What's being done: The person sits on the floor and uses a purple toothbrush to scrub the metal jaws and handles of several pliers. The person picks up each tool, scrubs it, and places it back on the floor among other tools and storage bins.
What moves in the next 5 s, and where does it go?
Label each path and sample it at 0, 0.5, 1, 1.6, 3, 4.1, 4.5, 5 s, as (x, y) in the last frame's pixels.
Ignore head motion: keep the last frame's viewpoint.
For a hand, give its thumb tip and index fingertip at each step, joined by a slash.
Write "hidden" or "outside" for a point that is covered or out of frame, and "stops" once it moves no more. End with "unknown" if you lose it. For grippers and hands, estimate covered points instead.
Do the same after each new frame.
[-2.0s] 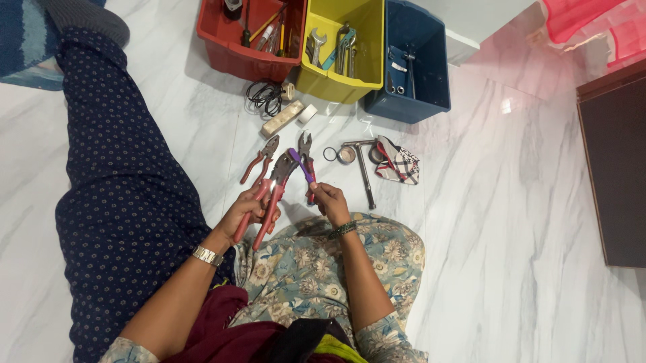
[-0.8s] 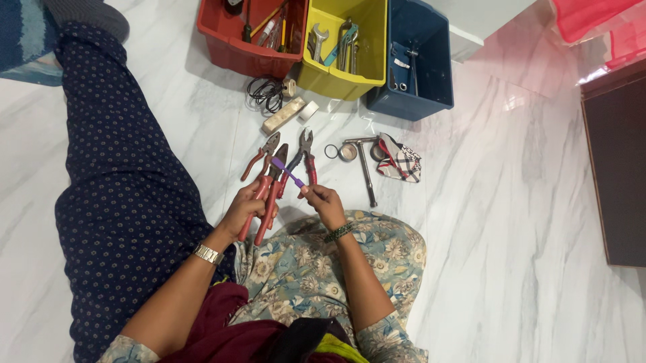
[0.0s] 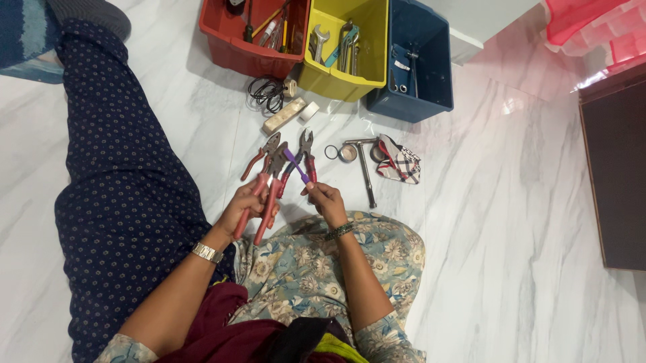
purple toothbrush: (300, 170) (287, 182) (307, 168) (299, 175) (311, 167) (292, 186) (302, 175) (308, 171)
left hand: (259, 206)/(270, 192) (254, 202)/(259, 192) (265, 213)/(285, 192) (256, 207)/(260, 195) (274, 208)/(274, 200) (272, 210)/(255, 212) stops
right hand: (311, 183)/(304, 195) (300, 192)/(294, 201) (316, 180)/(310, 191) (309, 185)/(304, 196) (320, 179)/(314, 193) (304, 194)/(306, 205) (312, 183)/(312, 193) (316, 182)/(315, 197)

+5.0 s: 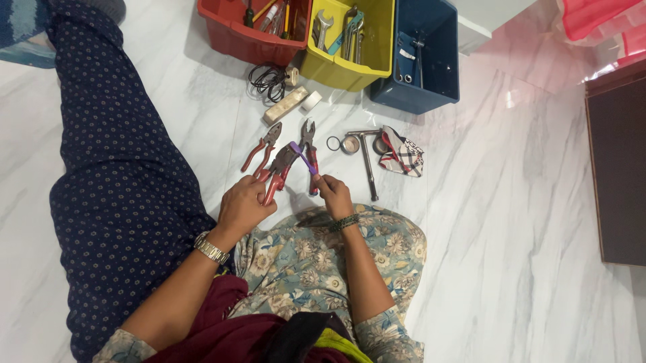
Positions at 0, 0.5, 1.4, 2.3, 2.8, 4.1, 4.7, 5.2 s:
large red-handled pliers: (270, 183) (264, 183) (255, 177) (267, 183) stops
purple toothbrush: (308, 163) (295, 171) (296, 171) (301, 164) (293, 169) (295, 173) (302, 165) (300, 167)
left hand: (272, 203)/(258, 204) (270, 196)/(262, 195) (257, 184)/(265, 178) (258, 189)/(263, 189) (253, 186)/(255, 190) (254, 190)/(267, 176) stops
right hand: (317, 175)/(315, 189) (306, 181)/(304, 196) (307, 183)/(305, 195) (309, 176)/(306, 186) stops

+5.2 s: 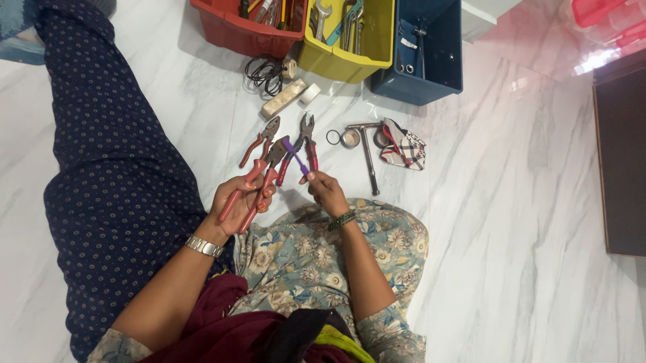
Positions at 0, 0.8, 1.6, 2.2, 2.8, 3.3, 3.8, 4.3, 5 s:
large red-handled pliers: (261, 177) (260, 178) (274, 188) (261, 177) (259, 177) (263, 177) (258, 177) (257, 177) (271, 188)
purple toothbrush: (300, 162) (287, 175) (303, 161) (295, 167) (294, 170) (292, 172) (287, 180) (285, 185) (293, 170)
left hand: (250, 183)/(270, 174) (249, 183)/(267, 176) (265, 194)/(284, 189) (255, 182)/(253, 187) (253, 190)/(260, 185) (256, 196)/(259, 193) (248, 195)/(261, 187) (247, 190)/(260, 181) (280, 205)/(267, 206)
right hand: (310, 173)/(302, 184) (300, 184)/(294, 197) (312, 174)/(304, 186) (306, 176)/(304, 193) (304, 179)/(305, 195) (303, 180)/(303, 197) (300, 187)/(303, 202) (298, 190)/(301, 205) (304, 179)/(305, 195)

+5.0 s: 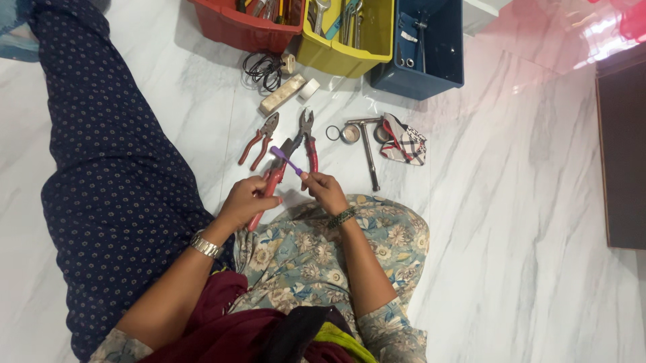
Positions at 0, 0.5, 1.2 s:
purple toothbrush: (293, 165) (296, 169) (312, 152)
right hand: (304, 174)/(305, 191) (307, 174)/(310, 192) (316, 163)/(316, 178)

